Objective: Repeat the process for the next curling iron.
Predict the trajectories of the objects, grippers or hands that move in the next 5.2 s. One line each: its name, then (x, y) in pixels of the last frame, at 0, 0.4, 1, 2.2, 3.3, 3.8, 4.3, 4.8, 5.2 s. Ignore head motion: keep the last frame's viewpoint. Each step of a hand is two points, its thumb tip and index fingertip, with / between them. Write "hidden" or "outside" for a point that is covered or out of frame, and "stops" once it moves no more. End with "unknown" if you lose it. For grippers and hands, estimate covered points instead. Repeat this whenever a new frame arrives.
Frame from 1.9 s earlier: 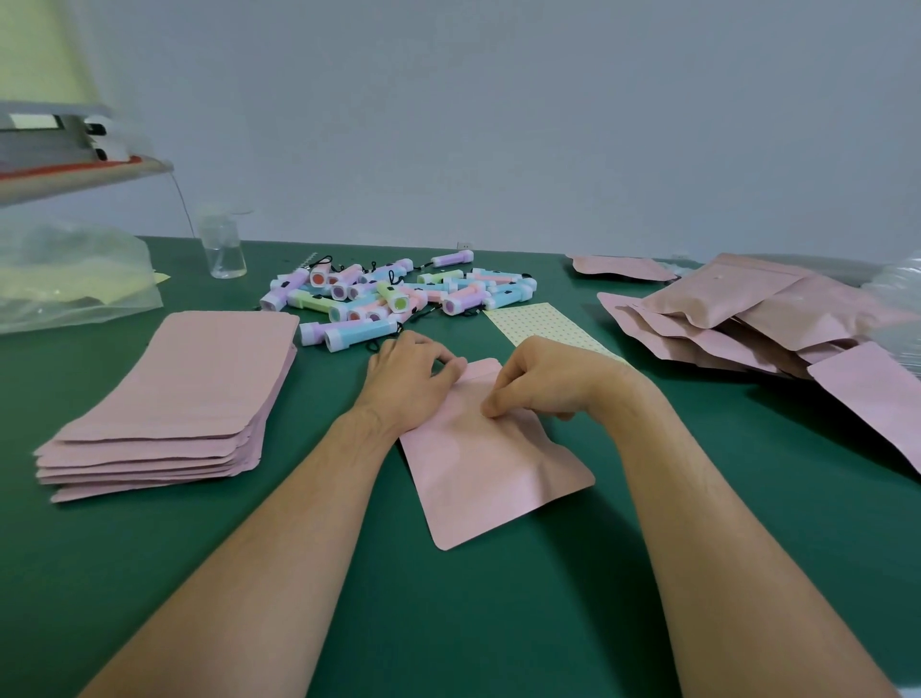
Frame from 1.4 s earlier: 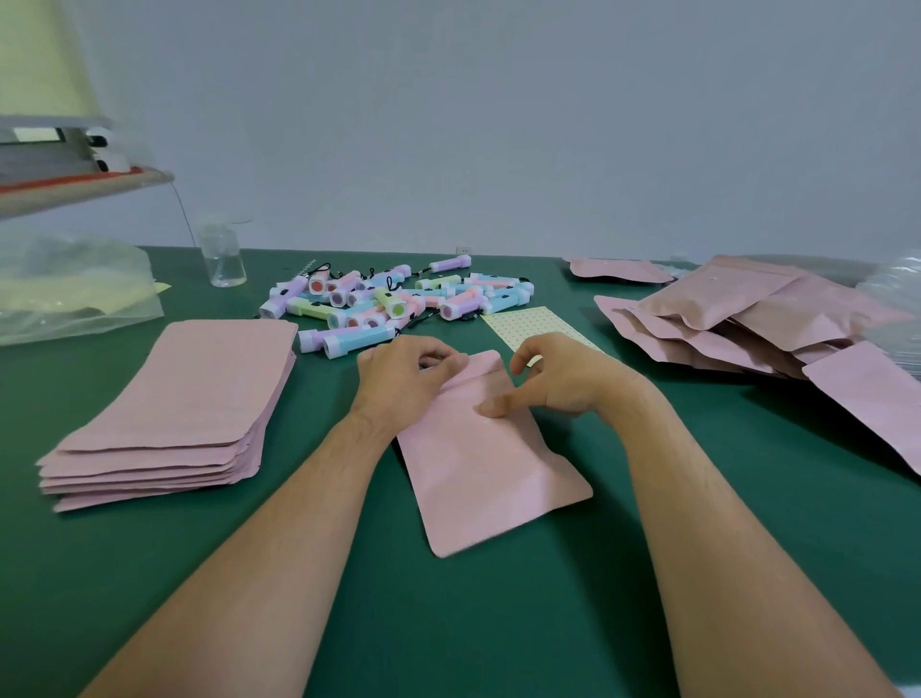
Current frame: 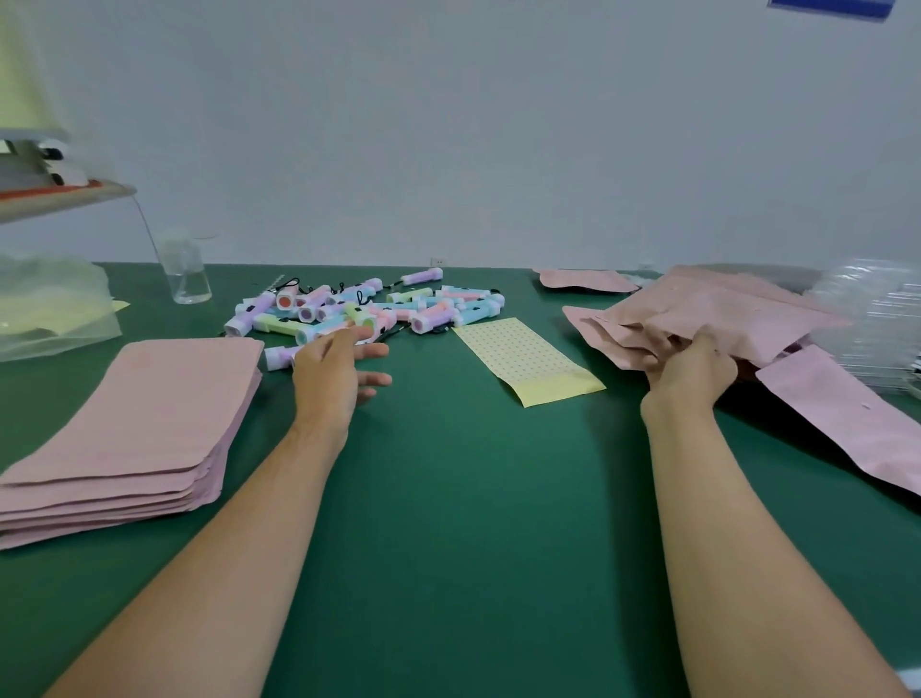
pink pouch: (719, 312) (696, 309) (695, 315) (684, 308) stops
pink pouch: (155, 403) (155, 403) (155, 403) (173, 398) (468, 335) (463, 339) (460, 329) (450, 316) (415, 307)
left hand: (354, 334)/(370, 329) (355, 336)/(372, 331) (356, 336)/(370, 330) (274, 358)/(269, 362) (415, 322)/(368, 292) (358, 302)/(302, 284) (388, 316)/(416, 335) (394, 319)/(407, 322) (425, 312)/(420, 301)
right hand: (704, 333)/(692, 328) (717, 340)/(688, 351) (685, 353)/(687, 353) (435, 375)/(423, 320) (514, 340)/(497, 328) (487, 331)/(479, 339) (520, 303)/(493, 293) (538, 305)/(565, 290) (421, 336)/(411, 343)

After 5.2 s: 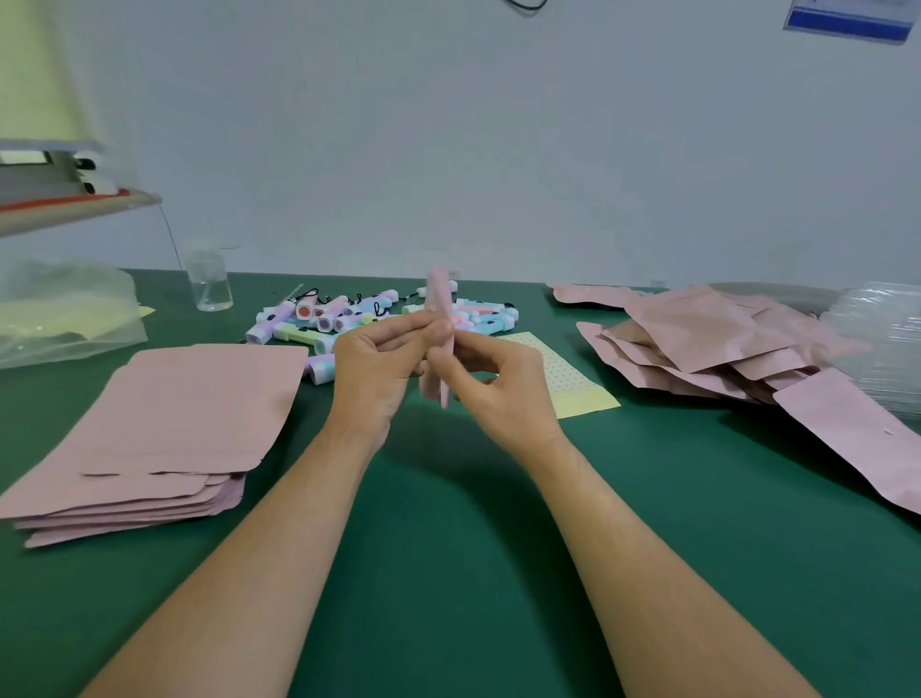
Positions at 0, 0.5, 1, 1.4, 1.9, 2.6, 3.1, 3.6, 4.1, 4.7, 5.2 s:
pink pouch: (439, 324) (421, 319) (454, 304) (433, 316) (462, 327) (468, 328) (484, 332) (480, 346) (475, 327) (450, 328) (436, 332)
left hand: (445, 327)/(440, 316) (455, 341)/(449, 332) (455, 336)/(461, 337) (452, 350)/(452, 384) (456, 361)/(463, 380) (436, 350)/(439, 383) (453, 364)/(462, 372) (431, 363)/(445, 380) (436, 352)/(443, 329) (413, 350)/(411, 298) (399, 374)/(391, 313)
right hand: (440, 350)/(430, 357) (456, 362)/(448, 388) (465, 348)/(472, 392) (467, 359)/(479, 401) (457, 374)/(467, 407) (456, 374)/(458, 413) (466, 364)/(461, 401) (467, 371)/(472, 410) (491, 375)/(494, 394) (482, 372)/(490, 398) (478, 383)/(486, 404)

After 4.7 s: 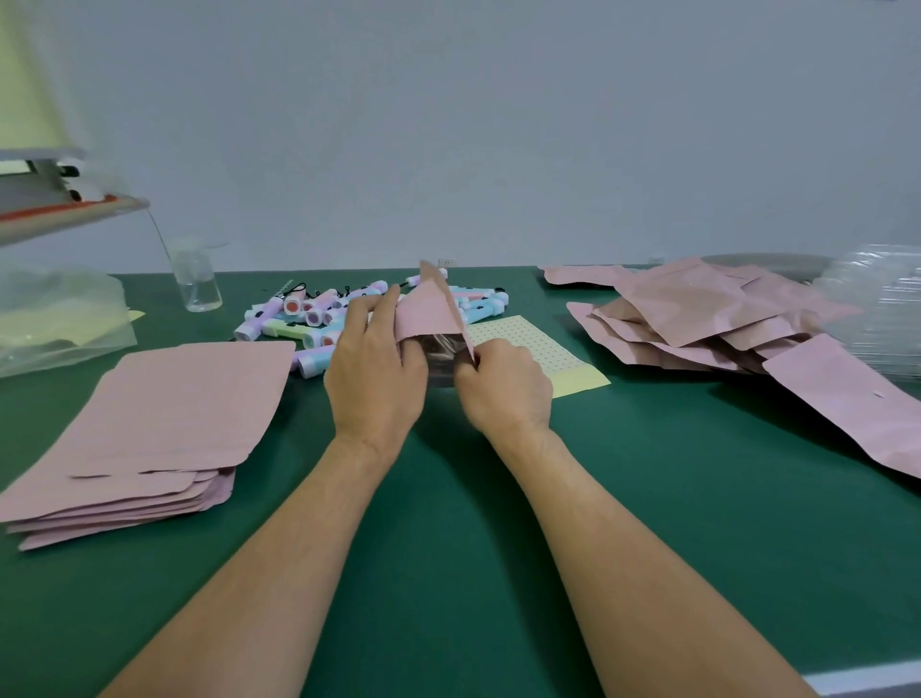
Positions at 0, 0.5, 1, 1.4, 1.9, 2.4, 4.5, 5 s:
pink pouch: (433, 314) (419, 319) (418, 295) (402, 281) (442, 294) (385, 307) (434, 391) (449, 389)
light blue mini curling iron: (317, 360) (317, 360) (317, 360) (317, 360) (317, 360) (317, 360) (371, 289) (432, 343)
left hand: (397, 337)/(392, 286) (385, 363)/(374, 302) (410, 360)/(399, 307) unknown
right hand: (469, 357)/(477, 382) (464, 368)/(474, 388) (447, 353)/(431, 364) (435, 342)/(412, 321) (450, 338)/(425, 326) (404, 344)/(392, 357) (434, 422)/(424, 422) (429, 419)/(406, 411)

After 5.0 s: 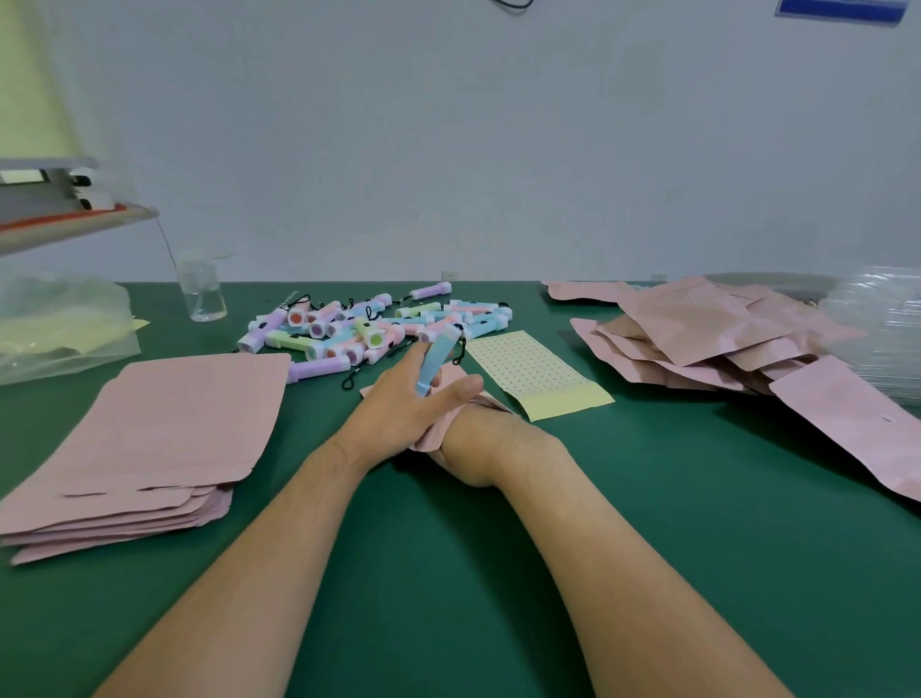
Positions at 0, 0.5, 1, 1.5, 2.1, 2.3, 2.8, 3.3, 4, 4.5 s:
pink pouch: (452, 406) (459, 386) (434, 376) (441, 410) (446, 413) (448, 421) (448, 421) (456, 410) (457, 409) (405, 362)
light blue mini curling iron: (436, 360) (418, 385) (391, 367) (406, 377) (442, 351) (447, 364) (464, 348) (487, 322) (465, 330) (437, 338)
left hand: (481, 377)/(448, 370) (459, 450)/(441, 392) (400, 381)/(401, 361) (382, 400)/(423, 390) (371, 414)/(406, 340) (412, 349)/(422, 312) (452, 353)/(470, 378) (471, 472)/(456, 372) (438, 453)/(456, 403) (416, 358)/(409, 351)
right hand: (430, 435)/(408, 426) (450, 399)/(430, 396) (484, 319)/(458, 310) (420, 393)/(407, 344) (442, 347)/(472, 355) (449, 339)/(478, 354) (465, 325)/(473, 344) (529, 303)/(522, 324) (505, 306)/(500, 323) (480, 313)/(478, 326)

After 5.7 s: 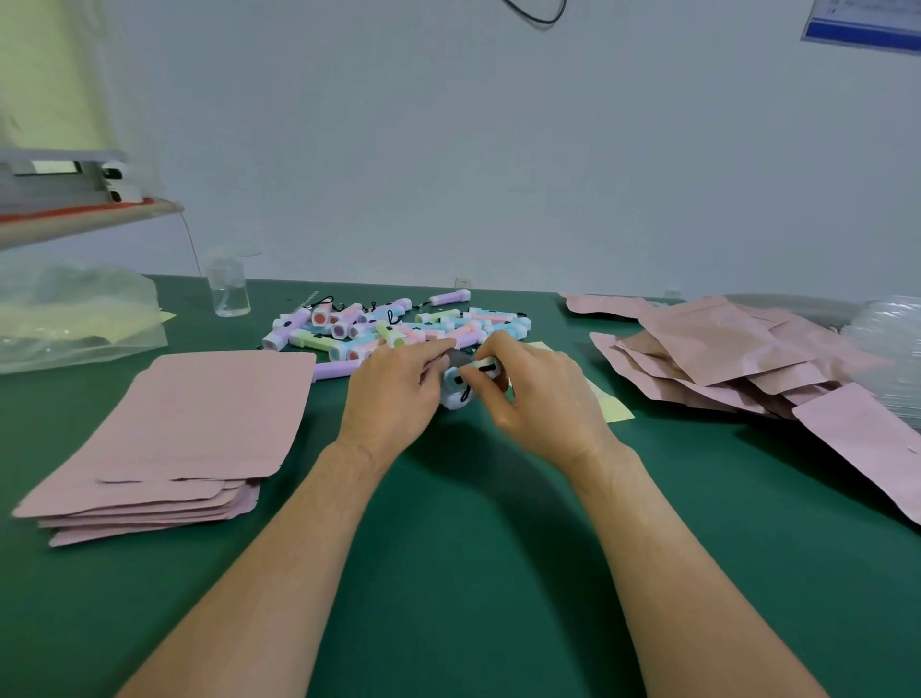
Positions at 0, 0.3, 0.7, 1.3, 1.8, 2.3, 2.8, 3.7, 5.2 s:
pink pouch: (453, 371) (456, 389) (465, 365) (485, 370) (472, 370) (481, 361) (490, 365) (494, 363) (463, 474)
light blue mini curling iron: (469, 377) (466, 398) (478, 381) hidden hidden hidden hidden hidden hidden
left hand: (439, 355)/(456, 338) (446, 363)/(472, 356) (451, 348)/(474, 331) (471, 353)/(494, 335) (457, 351)/(476, 334) (458, 352)/(478, 333) (473, 350)/(495, 332) (488, 388)/(470, 353) (469, 391)/(462, 379)
right hand: (468, 367)/(490, 369) (458, 386)/(481, 381) (461, 381)/(489, 383) (489, 372)/(497, 377) (493, 369)/(483, 378) (479, 406)/(464, 397) (462, 418)/(470, 404) (586, 286)/(572, 295) (477, 386)/(490, 349)

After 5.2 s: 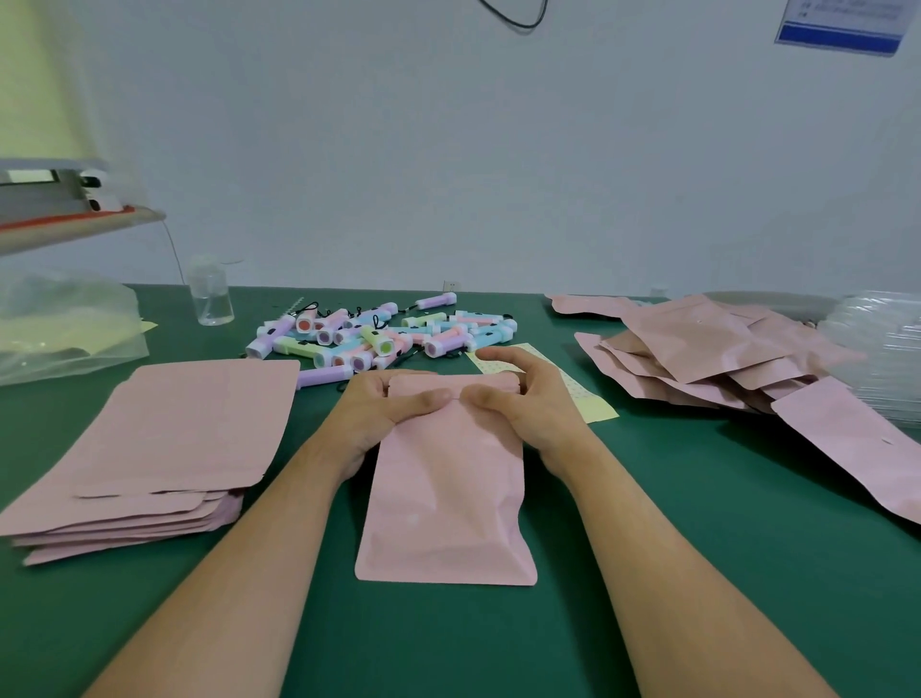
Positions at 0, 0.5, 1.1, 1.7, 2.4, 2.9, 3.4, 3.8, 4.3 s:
yellow sticker sheet: (570, 387) (570, 387) (537, 386) (536, 390) (555, 339) (495, 354) (478, 361) stops
left hand: (453, 395)/(447, 383) (452, 384)/(445, 362) (436, 400)/(415, 367) (432, 405)/(415, 367) (420, 383)/(420, 355) (433, 320)/(444, 291) (450, 332)/(455, 330) (457, 342)/(466, 335) (460, 347)/(470, 340)
right hand: (461, 389)/(474, 352) (457, 387)/(477, 348) (614, 410)/(609, 404) (564, 416)/(610, 410) (604, 326)/(607, 312) (518, 325)/(506, 323) (508, 336)/(518, 314) (481, 340)/(479, 331) (481, 341)/(487, 336)

